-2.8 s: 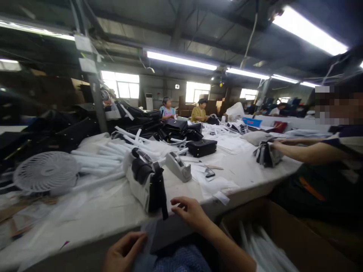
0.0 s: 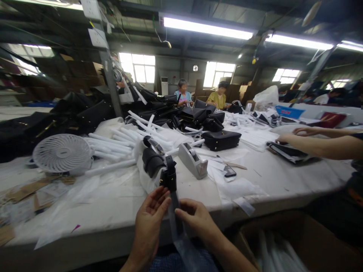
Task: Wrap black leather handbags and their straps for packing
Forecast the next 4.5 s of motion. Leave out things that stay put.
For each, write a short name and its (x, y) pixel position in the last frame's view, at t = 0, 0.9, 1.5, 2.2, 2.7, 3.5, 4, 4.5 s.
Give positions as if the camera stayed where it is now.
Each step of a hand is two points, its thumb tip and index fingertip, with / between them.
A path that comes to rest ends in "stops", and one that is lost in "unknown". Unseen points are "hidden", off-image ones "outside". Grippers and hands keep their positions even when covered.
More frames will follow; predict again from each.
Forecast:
black handbag with strap, partly wrapped in white: (155, 168) (152, 165) (151, 163) (153, 163) (142, 161) (131, 165) (130, 164) (122, 166)
clear plastic strap sleeve: (179, 230) (146, 207) (149, 201) (150, 198) (131, 204) (114, 220) (123, 208) (116, 207)
left hand: (168, 198)/(161, 188) (149, 196)/(148, 195) (151, 189)/(150, 187) (150, 190)/(148, 190) (134, 189)/(134, 190) (124, 193)/(126, 192) (121, 195)/(122, 196) (114, 210)/(120, 196)
right hand: (174, 212)/(170, 203) (155, 189)/(153, 202) (154, 187)/(152, 200) (150, 198)/(151, 212) (144, 183)/(138, 171) (132, 189)/(133, 175) (127, 192)/(131, 206) (118, 193)/(123, 207)

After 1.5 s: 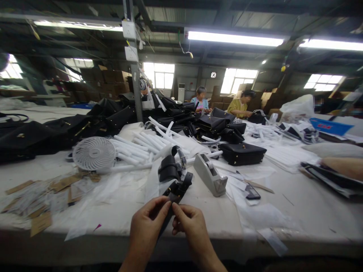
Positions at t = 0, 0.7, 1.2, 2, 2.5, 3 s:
black handbag with strap, partly wrapped in white: (171, 175) (172, 175) (162, 171) (152, 175) (152, 174) (146, 175)
clear plastic strap sleeve: (167, 217) (167, 212) (150, 217) (134, 232) (143, 220) (136, 217)
left hand: (170, 203)/(168, 200) (168, 203)/(165, 202) (154, 200)/(152, 200) (144, 205)/(145, 202) (142, 205)/(142, 205) (134, 220)/(141, 205)
right hand: (174, 202)/(169, 215) (168, 213)/(168, 228) (163, 196)/(159, 183) (152, 200)/(154, 185) (147, 203)/(149, 218) (140, 203)/(142, 217)

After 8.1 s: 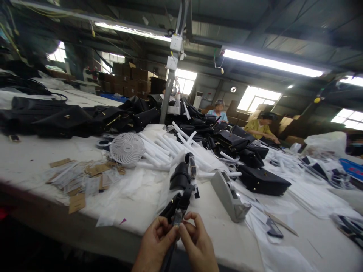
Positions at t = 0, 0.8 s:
left hand: (178, 227)/(165, 232) (181, 226)/(172, 235)
right hand: (181, 224)/(184, 221) (180, 220)/(171, 228)

